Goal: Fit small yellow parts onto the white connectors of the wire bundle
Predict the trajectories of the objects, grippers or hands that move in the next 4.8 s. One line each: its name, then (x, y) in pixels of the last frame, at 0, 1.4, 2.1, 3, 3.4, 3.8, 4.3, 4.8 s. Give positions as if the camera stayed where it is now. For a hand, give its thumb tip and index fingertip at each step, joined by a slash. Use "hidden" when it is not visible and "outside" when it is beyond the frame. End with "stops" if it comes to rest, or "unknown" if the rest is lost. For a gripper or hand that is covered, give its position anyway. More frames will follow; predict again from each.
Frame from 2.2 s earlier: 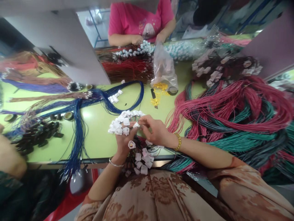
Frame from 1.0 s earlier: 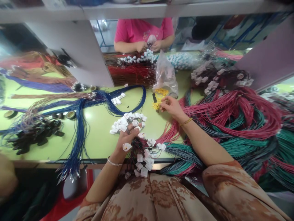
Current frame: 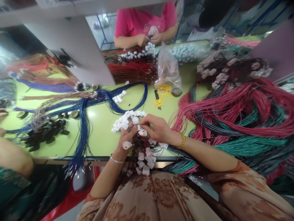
small yellow part: hidden (161, 103) (147, 112) (140, 123) hidden hidden hidden hidden
left hand: (138, 125)/(139, 124) (143, 130)/(141, 126) (139, 126)/(140, 123) (136, 125)/(138, 125) (135, 122)/(138, 130) (137, 123)/(138, 133) (135, 122)/(137, 130) (134, 122)/(137, 117)
right hand: (143, 125)/(141, 129) (163, 105)/(162, 106) (147, 112)/(148, 112) (144, 124)/(142, 126) (144, 124)/(143, 127) (145, 127)/(141, 131) (142, 131)/(137, 129) (161, 105)/(159, 106)

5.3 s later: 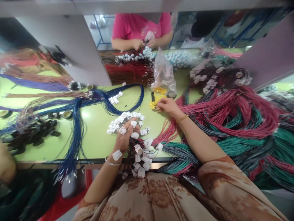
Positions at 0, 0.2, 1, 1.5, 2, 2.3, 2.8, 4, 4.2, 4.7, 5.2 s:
small yellow part: hidden (152, 106) (140, 118) (138, 123) hidden hidden hidden hidden hidden hidden hidden
small yellow part: hidden hidden hidden hidden hidden hidden hidden (141, 117) (136, 123) hidden hidden
left hand: (132, 125)/(136, 120) (134, 125)/(137, 120) (136, 128)/(134, 124) (136, 128)/(133, 126) (138, 129)/(133, 128) (137, 128)/(134, 128) (131, 125)/(131, 125) (137, 127)/(138, 121) (139, 129)/(137, 124) (140, 130)/(135, 126) (149, 141)/(149, 141)
right hand: (156, 105)/(158, 105) (152, 107)/(154, 105) (141, 121)/(140, 119) (141, 121)/(139, 124) (142, 123)/(144, 123) (142, 125)/(139, 127) (155, 107)/(152, 108) (141, 118)/(141, 118) (141, 122)/(139, 124) (141, 124)/(141, 125) (143, 117)/(142, 118)

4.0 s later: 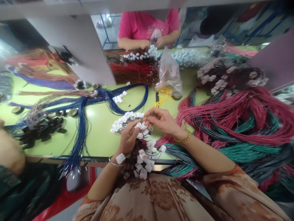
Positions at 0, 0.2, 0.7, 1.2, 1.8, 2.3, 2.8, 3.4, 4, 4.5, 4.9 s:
small yellow part: (144, 118) (140, 123) hidden hidden hidden hidden hidden hidden hidden hidden hidden
small yellow part: hidden hidden hidden hidden hidden hidden hidden hidden (157, 107) (142, 117) (138, 121)
left hand: (140, 128)/(141, 121) (142, 130)/(140, 124) (143, 130)/(138, 127) (152, 143)/(152, 142) (160, 156)/(160, 152) (153, 167)/(153, 158) (127, 133)/(128, 129) (140, 134)/(136, 134) (134, 124)/(134, 125) (131, 123)/(131, 122) (135, 127)/(133, 122)
right hand: (145, 119)/(144, 118) (145, 123)/(143, 125) (145, 125)/(144, 126) (146, 117)/(145, 118) (129, 138)/(138, 131) (133, 132)/(138, 135) (134, 136)/(136, 136) (142, 123)/(148, 126) (159, 107)/(159, 109) (143, 117)/(143, 117) (141, 122)/(140, 123)

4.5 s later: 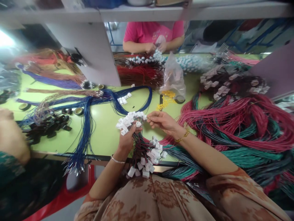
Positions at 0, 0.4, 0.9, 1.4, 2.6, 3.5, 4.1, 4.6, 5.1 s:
small yellow part: (147, 118) (144, 122) (144, 123) hidden hidden hidden hidden hidden hidden
small yellow part: hidden hidden hidden hidden (157, 107) (145, 123) hidden hidden hidden
small yellow part: hidden hidden hidden hidden hidden hidden hidden (158, 108) (145, 119)
left hand: (137, 124)/(135, 122) (140, 127)/(138, 123) (141, 128)/(139, 126) (139, 128)/(138, 125) (141, 124)/(142, 124) (141, 127)/(139, 125) unknown
right hand: (148, 118)/(148, 118) (146, 123)/(145, 124) (146, 124)/(146, 125) (145, 127)/(142, 126) (157, 109)/(156, 109) (147, 122)/(146, 125) (151, 116)/(148, 116) (159, 110)/(159, 111) (147, 121)/(146, 120)

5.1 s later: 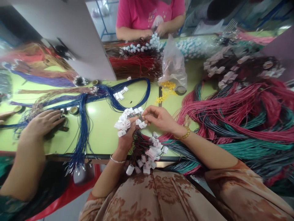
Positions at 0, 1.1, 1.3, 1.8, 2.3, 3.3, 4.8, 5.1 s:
small yellow part: hidden hidden hidden hidden (157, 102) (140, 121) hidden hidden
left hand: (137, 123)/(138, 119) (137, 125)/(136, 125) (139, 124)/(138, 124) unknown
right hand: (144, 117)/(143, 117) (141, 129)/(134, 125) (138, 124)/(138, 123) (159, 105)/(156, 106) (158, 104)/(157, 105) (143, 120)/(141, 124) (146, 108)/(146, 108) (144, 114)/(145, 113)

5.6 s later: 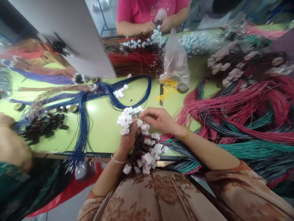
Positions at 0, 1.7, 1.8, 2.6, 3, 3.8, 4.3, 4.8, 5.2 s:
small yellow part: hidden hidden (162, 99) (148, 113) (140, 120) hidden hidden hidden hidden
small yellow part: hidden hidden hidden hidden hidden hidden hidden (163, 97) (144, 112)
left hand: (136, 122)/(140, 123) (138, 121)/(139, 120) (140, 122)/(140, 120) (139, 124)/(140, 121) (139, 125)/(140, 120) (136, 123)/(135, 121) (133, 122)/(133, 120) (135, 122)/(135, 122) (140, 123)/(141, 117)
right hand: (142, 118)/(140, 120) (163, 100)/(163, 100) (163, 100)/(163, 101) (147, 113)/(147, 112) (145, 119)/(142, 123) (137, 129)/(132, 126) (163, 100)/(163, 101) (166, 98)/(166, 99) (145, 113)/(145, 112)

